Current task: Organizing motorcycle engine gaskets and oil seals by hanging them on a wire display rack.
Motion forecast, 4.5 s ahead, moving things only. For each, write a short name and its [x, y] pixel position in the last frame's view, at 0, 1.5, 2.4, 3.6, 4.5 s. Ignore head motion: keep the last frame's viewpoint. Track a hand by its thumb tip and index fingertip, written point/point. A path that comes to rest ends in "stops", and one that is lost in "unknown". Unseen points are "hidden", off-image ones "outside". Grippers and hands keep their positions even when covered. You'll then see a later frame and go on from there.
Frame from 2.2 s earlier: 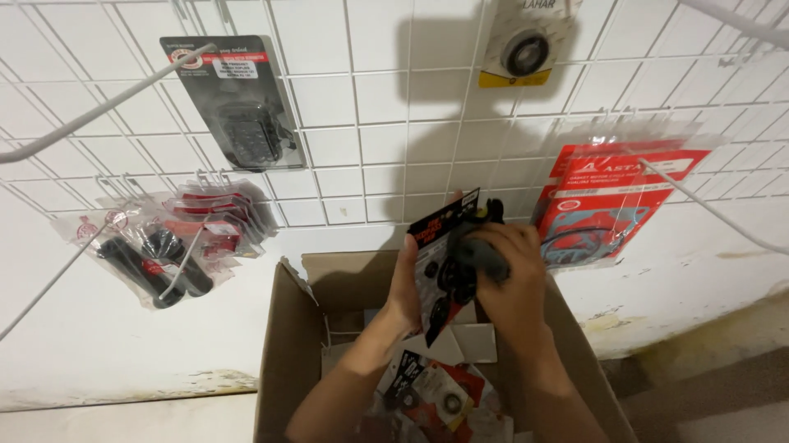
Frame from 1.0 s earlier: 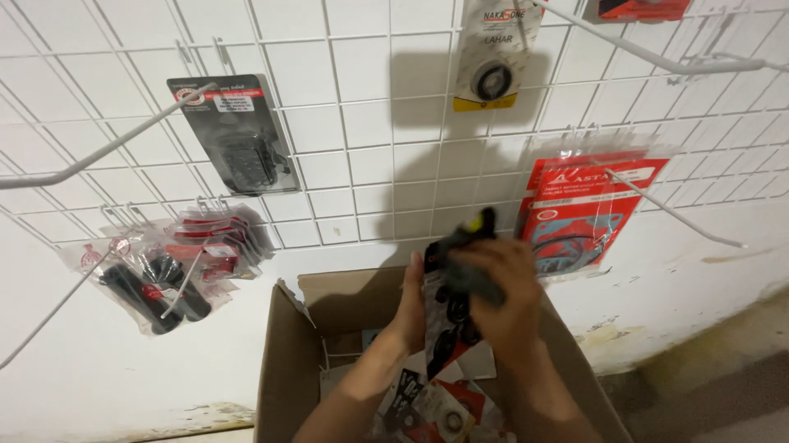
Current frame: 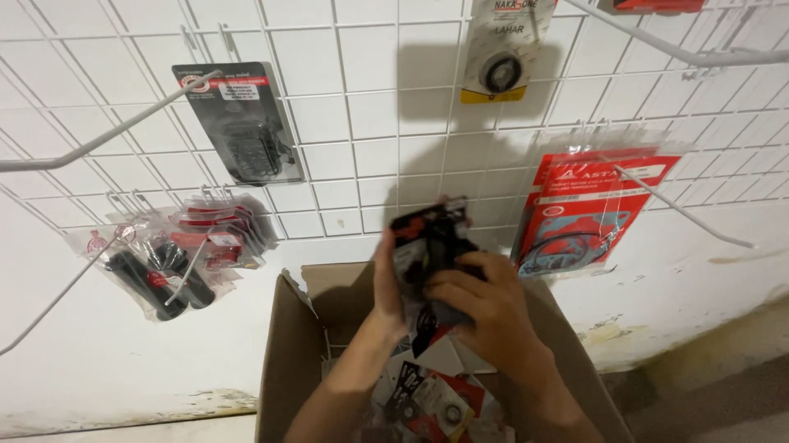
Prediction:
black and red oil seal pack: [429, 268] [444, 293] [425, 276] [446, 294] [442, 287]
dark gray wiping cloth: [446, 265] [469, 258] [480, 258] [491, 250] [509, 254]
left hand: [389, 231]/[437, 228] [425, 253]/[457, 240] [374, 235]/[424, 215] [416, 249]/[411, 294] [416, 247]/[427, 281]
right hand: [450, 317]/[431, 290] [475, 293]/[459, 257] [484, 289]/[471, 257] [495, 283]/[483, 245] [503, 260]/[504, 241]

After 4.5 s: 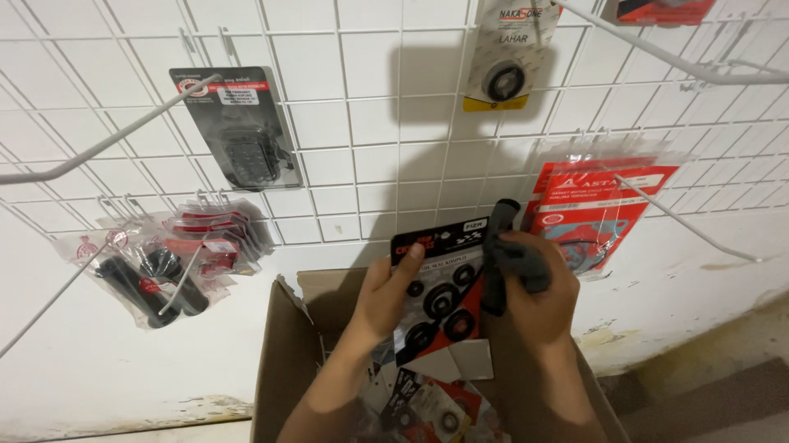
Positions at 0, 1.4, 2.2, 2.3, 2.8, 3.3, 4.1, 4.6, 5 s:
black and red oil seal pack: [441, 289] [431, 287] [434, 274] [445, 273] [429, 272] [395, 266] [430, 272] [443, 273] [451, 277]
dark gray wiping cloth: [509, 256] [456, 268] [397, 332] [427, 299] [405, 318] [404, 324] [403, 331] [421, 316] [432, 311]
left hand: [416, 248]/[427, 283] [427, 270]/[437, 245] [434, 273]/[454, 267] [432, 276]/[453, 275] [392, 258]/[409, 252] [371, 260]/[379, 201] [421, 321]/[416, 270] [409, 266]/[454, 260] [423, 266]/[473, 261]
right hand: [503, 262]/[504, 243] [436, 281]/[454, 239] [388, 358]/[385, 325] [417, 310]/[422, 287] [387, 331]/[399, 315] [387, 333]/[399, 316] [384, 338]/[395, 320] [402, 322]/[417, 310] [414, 313]/[426, 311]

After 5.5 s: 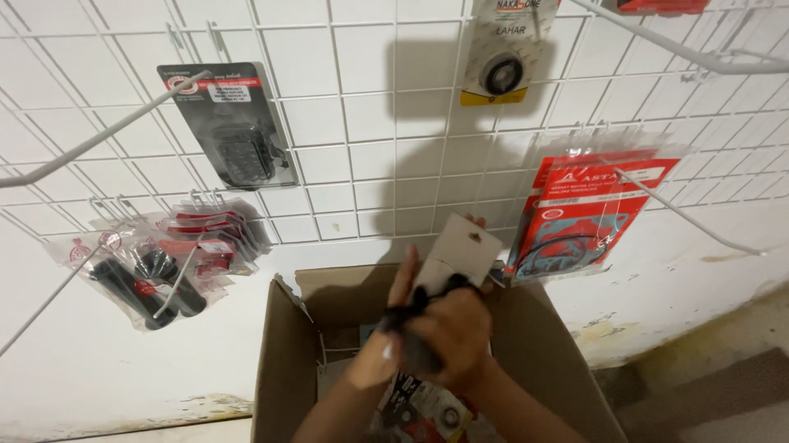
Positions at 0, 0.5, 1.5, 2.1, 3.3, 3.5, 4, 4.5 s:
black and red oil seal pack: [446, 277] [453, 284] [435, 299] [440, 300] [449, 310] [434, 293] [448, 295] [458, 311]
dark gray wiping cloth: [415, 326] [420, 318] [469, 264] [473, 267] [534, 273] [538, 274] [467, 283] [500, 259]
left hand: [432, 297]/[432, 257] [459, 286]/[462, 253] [413, 281]/[448, 264] [429, 274]/[462, 273] [429, 272]/[438, 274] [398, 250]/[403, 259] [416, 260]/[430, 264] [458, 295]/[469, 290]
right hand: [391, 343]/[411, 325] [399, 323]/[415, 309] [456, 257]/[470, 257] [465, 261]/[478, 258] [501, 285]/[516, 256] [507, 263]/[549, 247] [460, 299]/[463, 263] [489, 274]/[518, 242]

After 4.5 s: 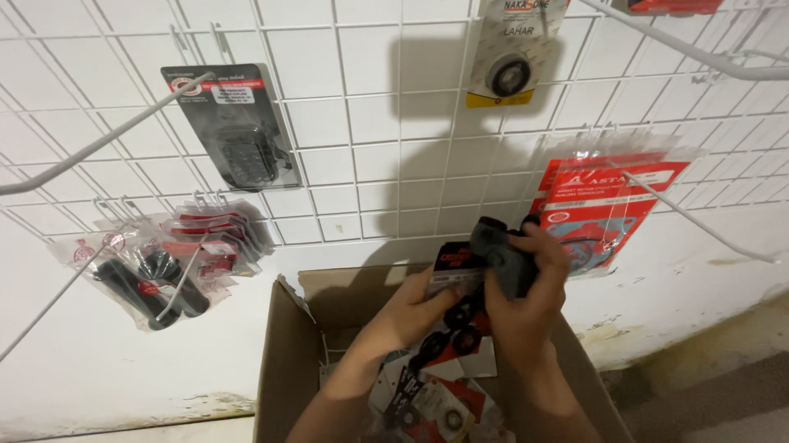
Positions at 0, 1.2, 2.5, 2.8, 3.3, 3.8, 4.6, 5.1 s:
black and red oil seal pack: [460, 308] [461, 301] [454, 301] [457, 303] [453, 296] [447, 298] [440, 293] [434, 291]
dark gray wiping cloth: [503, 256] [495, 257] [478, 270] [491, 261] [502, 258] [471, 282] [453, 288] [449, 290]
left hand: [460, 291]/[471, 287] [452, 296]/[467, 282] [454, 305]/[476, 285] [453, 302]/[469, 287] [447, 284]/[458, 277] [437, 237]/[452, 245] [425, 253]/[453, 266] [419, 250]/[440, 275]
right hand: [492, 271]/[522, 240] [483, 261]/[482, 242] [469, 275]/[471, 256] [479, 271]/[480, 249] [490, 270]/[491, 246] [458, 285]/[449, 265] [438, 313]/[436, 298] [437, 313]/[431, 299]

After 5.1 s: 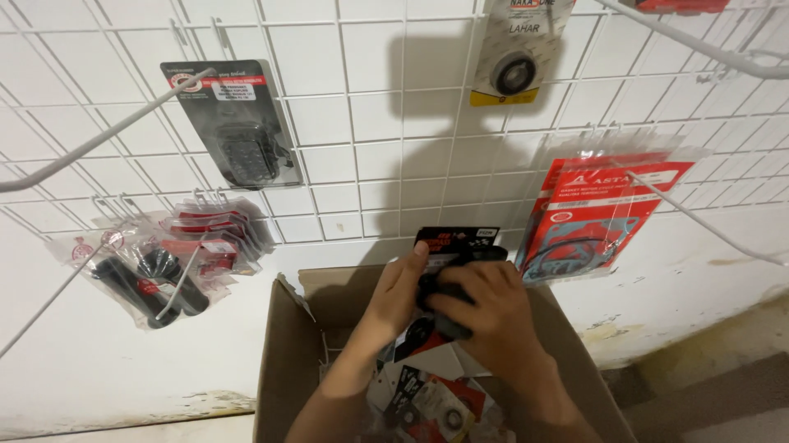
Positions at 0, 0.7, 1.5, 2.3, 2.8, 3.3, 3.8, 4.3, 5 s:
black and red oil seal pack: [435, 290] [438, 273] [417, 271] [399, 254] [365, 241] [407, 254] [433, 246] [420, 218] [437, 268]
dark gray wiping cloth: [450, 289] [480, 288] [474, 284] [454, 291] [427, 329] [431, 341] [472, 290] [423, 275] [459, 187]
left hand: [420, 249]/[441, 274] [402, 252]/[411, 285] [365, 239]/[412, 219] [342, 233]/[377, 219] [285, 257]/[315, 223] [367, 273]/[397, 246] [399, 257]/[444, 232] [379, 230]/[417, 218] [390, 212]/[399, 221]
right hand: [438, 313]/[432, 299] [470, 295]/[459, 265] [465, 296]/[463, 268] [440, 300]/[434, 279] [418, 342]/[412, 311] [417, 346]/[411, 323] [470, 310]/[459, 270] [401, 295]/[404, 256] [445, 217]/[461, 212]

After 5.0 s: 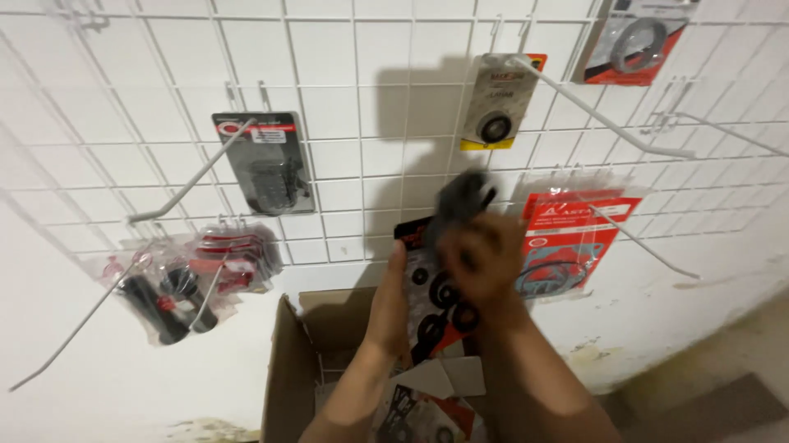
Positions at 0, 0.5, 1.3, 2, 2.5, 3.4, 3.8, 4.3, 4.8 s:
black and red oil seal pack: [435, 287] [433, 296] [436, 300] [434, 292] [433, 324] [410, 255] [405, 254] [404, 264] [392, 263]
dark gray wiping cloth: [456, 215] [479, 236] [473, 250] [472, 251] [450, 264] [426, 272] [420, 273] [422, 301] [433, 292]
left hand: [396, 235]/[400, 245] [393, 260]/[428, 249] [409, 265]/[424, 258] [408, 229]/[413, 242] [417, 274]/[439, 270] [381, 252]/[414, 240] [376, 255]/[408, 241] [357, 257]/[395, 241] [337, 257]/[384, 242]
right hand: [444, 241]/[457, 237] [456, 252]/[474, 239] [455, 270]/[464, 242] [461, 263]/[465, 243] [432, 289]/[438, 264] [419, 307]/[417, 289] [415, 303]/[413, 287] [418, 326]/[417, 309] [438, 315]/[434, 299]

